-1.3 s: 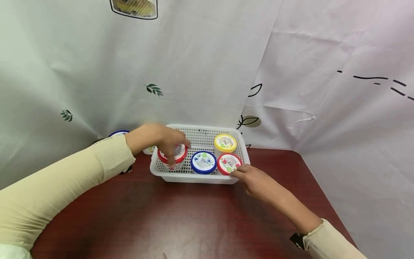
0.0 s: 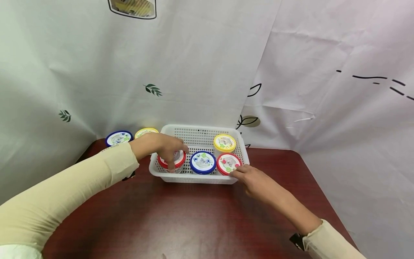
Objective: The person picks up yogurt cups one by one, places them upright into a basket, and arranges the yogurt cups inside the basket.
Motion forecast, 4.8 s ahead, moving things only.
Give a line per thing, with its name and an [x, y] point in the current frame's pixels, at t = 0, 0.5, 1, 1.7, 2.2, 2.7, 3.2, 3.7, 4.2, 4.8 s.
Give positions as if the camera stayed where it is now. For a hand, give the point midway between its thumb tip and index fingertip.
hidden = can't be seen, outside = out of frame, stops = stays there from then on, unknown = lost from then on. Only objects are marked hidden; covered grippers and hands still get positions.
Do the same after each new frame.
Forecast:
left hand: [178, 164] [180, 165] [180, 166] [181, 164] [182, 162] [179, 159] [176, 157] [171, 157] [167, 156] [162, 153]

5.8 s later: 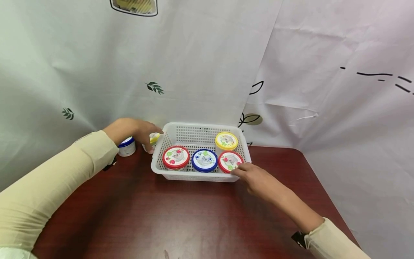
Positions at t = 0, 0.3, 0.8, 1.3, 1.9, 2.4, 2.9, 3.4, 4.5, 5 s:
blue-lidded yogurt cup: [125, 145] [125, 145] [125, 145] [125, 145] [124, 143] [123, 142] [121, 144] [121, 146] [119, 148] [117, 147]
left hand: [153, 144] [148, 142] [142, 140] [135, 138] [130, 139] [125, 139] [123, 141] [124, 143] [122, 145] [120, 145]

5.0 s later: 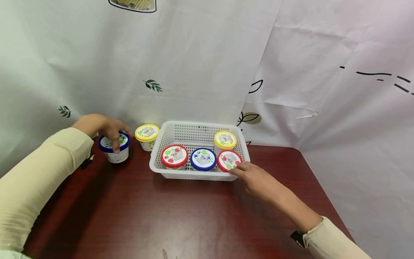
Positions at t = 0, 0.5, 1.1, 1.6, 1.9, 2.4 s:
blue-lidded yogurt cup: [115, 146] [119, 145] [120, 145] [125, 143] [126, 140] [133, 134]
left hand: [118, 144] [121, 143] [124, 143] [129, 143] [131, 140] [137, 135]

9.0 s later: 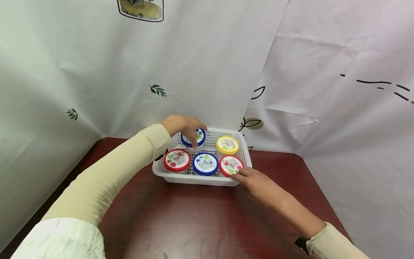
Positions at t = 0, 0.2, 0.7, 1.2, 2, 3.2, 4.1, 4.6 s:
blue-lidded yogurt cup: [193, 138] [194, 138] [196, 141] [199, 142] hidden [204, 144] stops

